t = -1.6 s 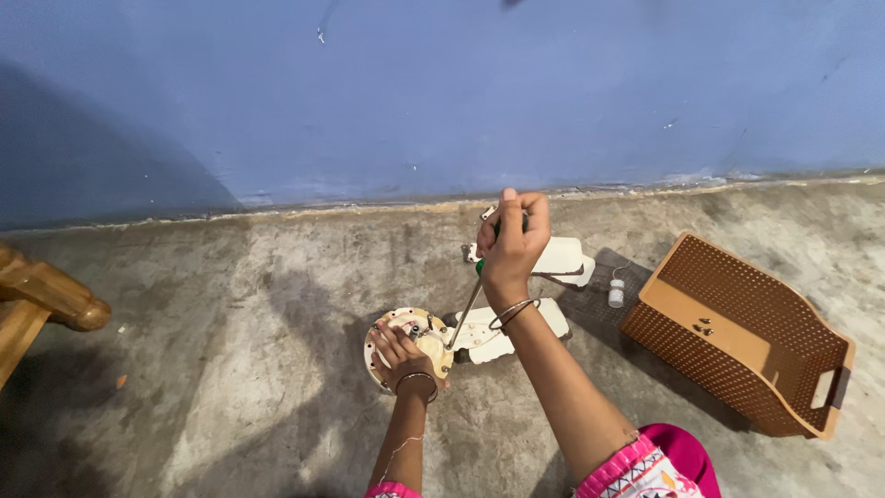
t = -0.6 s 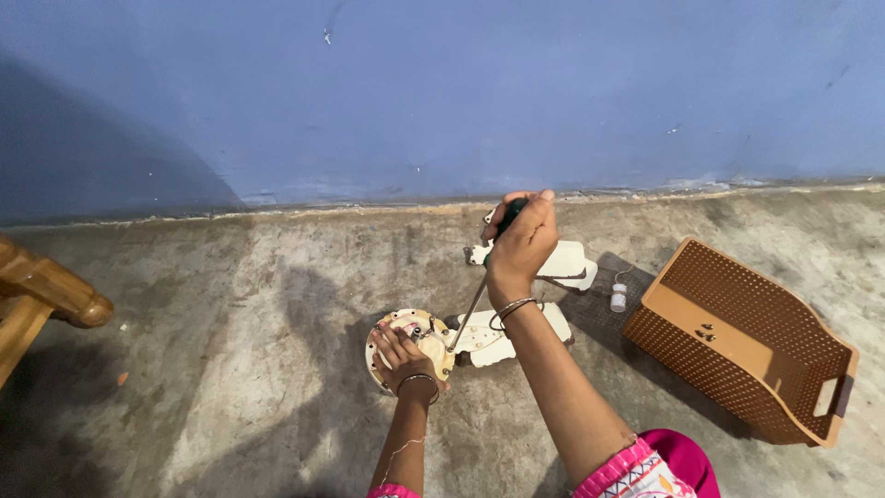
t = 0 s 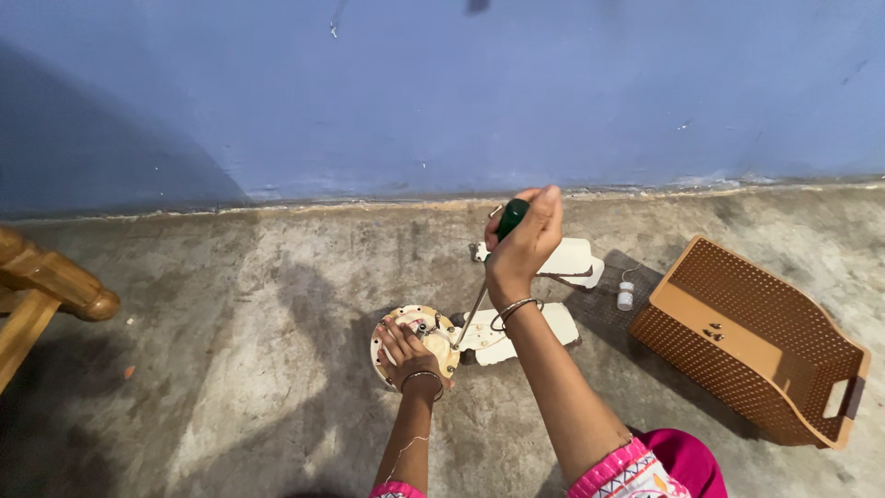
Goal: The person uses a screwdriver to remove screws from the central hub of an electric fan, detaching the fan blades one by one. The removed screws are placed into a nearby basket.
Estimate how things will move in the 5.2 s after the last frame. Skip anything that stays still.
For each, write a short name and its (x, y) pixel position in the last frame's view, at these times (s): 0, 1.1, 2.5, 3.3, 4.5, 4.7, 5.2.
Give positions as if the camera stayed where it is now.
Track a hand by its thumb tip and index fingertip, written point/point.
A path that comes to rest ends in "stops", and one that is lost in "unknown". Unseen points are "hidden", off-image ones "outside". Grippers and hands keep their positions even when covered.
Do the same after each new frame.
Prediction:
green-handled screwdriver: (488, 277) (490, 277) (508, 272) (500, 268) (502, 269) (500, 269) (488, 275)
right hand: (555, 192)/(521, 206) (551, 195)/(512, 209) (585, 194)/(566, 202) (562, 186)/(530, 196) (541, 184)/(525, 188) (544, 187)/(522, 186) (496, 196)/(520, 202)

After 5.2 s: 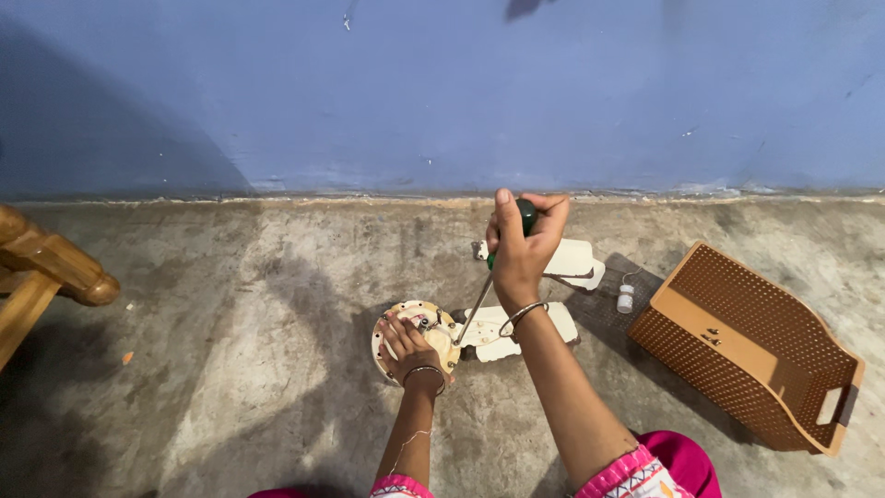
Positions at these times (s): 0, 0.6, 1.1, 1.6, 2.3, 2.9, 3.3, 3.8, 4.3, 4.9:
green-handled screwdriver: (492, 274) (515, 272) (505, 276) (498, 267) (494, 265) (486, 266) (489, 263) (489, 267) (480, 262) (494, 267)
right hand: (504, 195)/(527, 203) (571, 191)/(552, 204) (552, 192)/(554, 208) (546, 182)/(531, 199) (557, 180)/(539, 191) (530, 190)/(512, 191) (547, 184)/(515, 181) (544, 192)/(525, 195) (500, 181)/(499, 179) (530, 186)/(527, 174)

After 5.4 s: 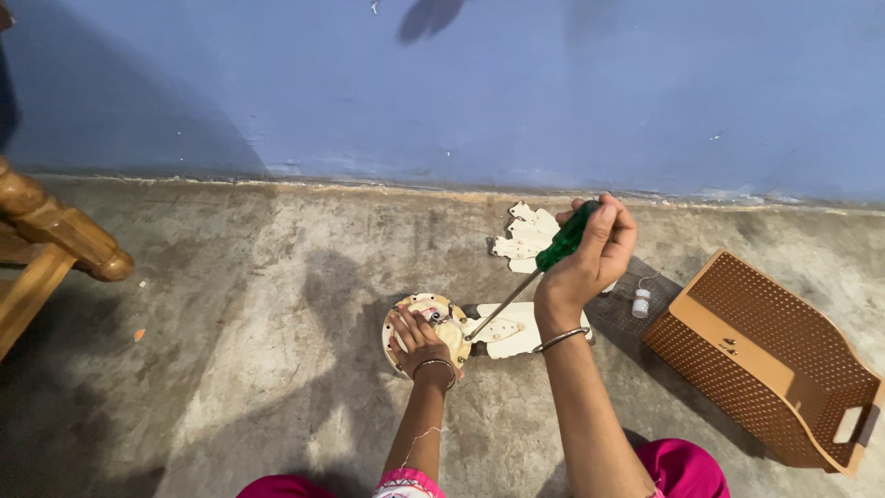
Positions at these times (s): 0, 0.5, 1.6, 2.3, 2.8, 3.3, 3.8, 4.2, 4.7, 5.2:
green-handled screwdriver: (535, 273) (548, 275) (542, 275) (539, 265) (538, 260) (540, 267) (549, 265) (555, 266) (562, 274) (581, 274)
right hand: (612, 212)/(605, 203) (650, 223)/(620, 209) (656, 200)/(611, 215) (670, 200)/(605, 188) (606, 176)/(596, 191) (643, 174)/(601, 194) (642, 191)/(600, 195) (681, 204)/(607, 193) (711, 221)/(633, 210) (748, 233)/(668, 217)

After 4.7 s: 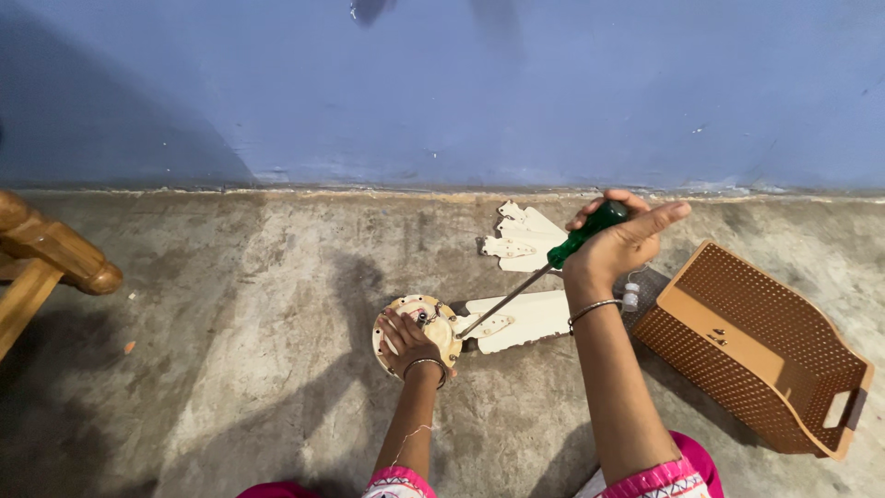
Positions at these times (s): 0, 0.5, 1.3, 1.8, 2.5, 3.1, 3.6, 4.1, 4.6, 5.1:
green-handled screwdriver: (545, 270) (563, 269) (571, 268) (575, 266) (585, 262) (604, 274) (627, 284) (639, 294) (635, 294) (589, 307)
small dark screw: hidden (460, 328) (460, 328) (460, 328) hidden hidden (479, 324) (476, 327) (475, 341) (474, 354)
left hand: (455, 377)/(398, 312) (454, 376)/(396, 313) (455, 375)/(395, 314) (455, 373)/(396, 315) (440, 353)/(421, 331) (449, 332)/(467, 321) (462, 325)/(473, 318) (472, 331)/(476, 317) (465, 334)/(473, 328) (469, 345)/(479, 342)
right hand: (686, 213)/(612, 205) (722, 223)/(646, 211) (736, 229)/(656, 212) (746, 227)/(665, 210) (764, 224)/(680, 209) (803, 246)/(717, 225) (833, 268)/(745, 241) (846, 296)/(769, 260) (824, 310)/(761, 271) (735, 339)/(696, 303)

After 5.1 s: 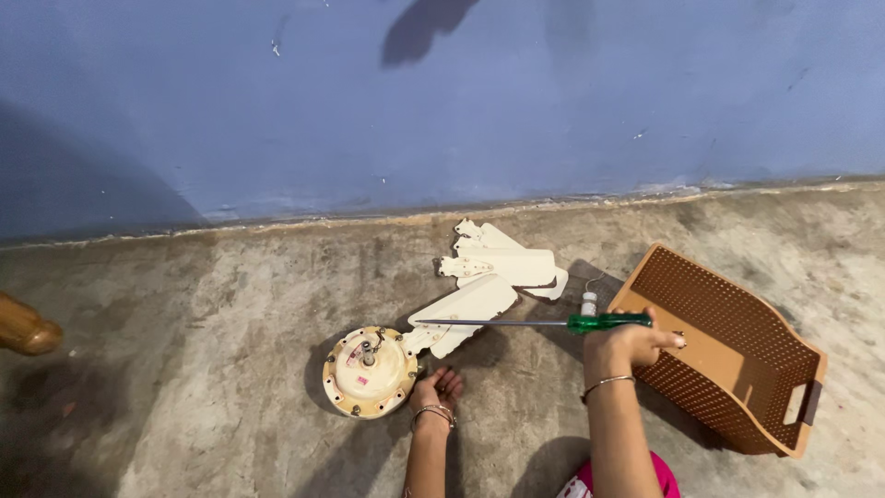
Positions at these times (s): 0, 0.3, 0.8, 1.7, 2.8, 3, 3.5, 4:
green-handled screwdriver: (546, 324) (531, 347) (543, 317) (554, 308) stops
small dark screw: (440, 380) (440, 388) (444, 387) (438, 394) (432, 400) (431, 399) (429, 391) hidden
left hand: (435, 370)/(446, 367) (433, 371)/(445, 364) (439, 368)/(448, 363) (431, 375)/(442, 367) (419, 382)/(436, 373) stops
right hand: (689, 345)/(649, 310) (649, 391)/(621, 359) (560, 366)/(570, 383) (597, 356)/(575, 355) (518, 374)/(505, 362) (508, 363)/(485, 356) (454, 363)/(452, 355) (449, 362)/(452, 354)

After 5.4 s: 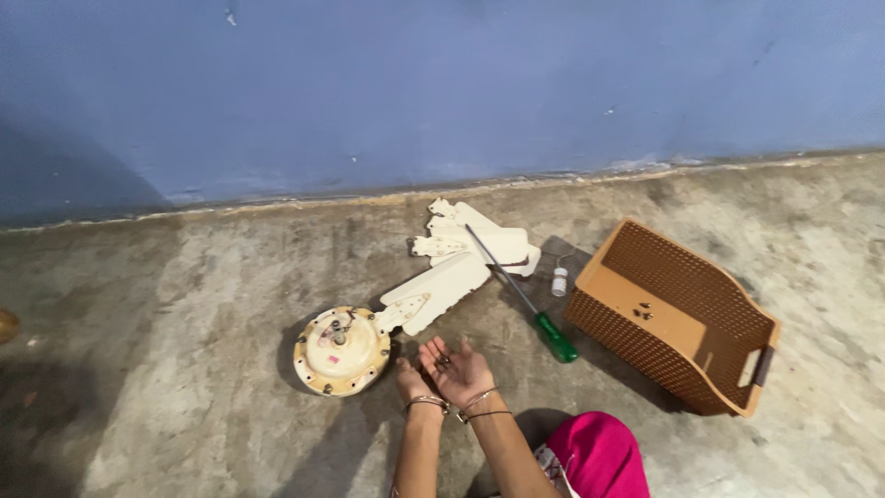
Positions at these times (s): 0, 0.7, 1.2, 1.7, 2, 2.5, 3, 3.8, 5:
green-handled screwdriver: (523, 296) (523, 296) (523, 296) (523, 296) (523, 296) (523, 296) (523, 296) (517, 276) (491, 330)
small dark screw: (445, 361) (629, 319) (673, 321) hidden hidden hidden hidden hidden hidden
left hand: (397, 359)/(424, 343) (556, 279)/(596, 288) (617, 264)/(634, 293) (610, 255)/(609, 277) (601, 250)/(615, 283) (492, 293)/(515, 296) (406, 320)/(417, 321) (403, 328)/(394, 322) (397, 363)/(392, 352)
right hand: (464, 338)/(434, 341) (668, 301)/(619, 295) (710, 292)/(656, 301) (698, 290)/(658, 307) (695, 280)/(648, 285) (619, 278)/(583, 283) (518, 292)/(518, 280) (530, 300)/(533, 290) (504, 333)/(505, 327)

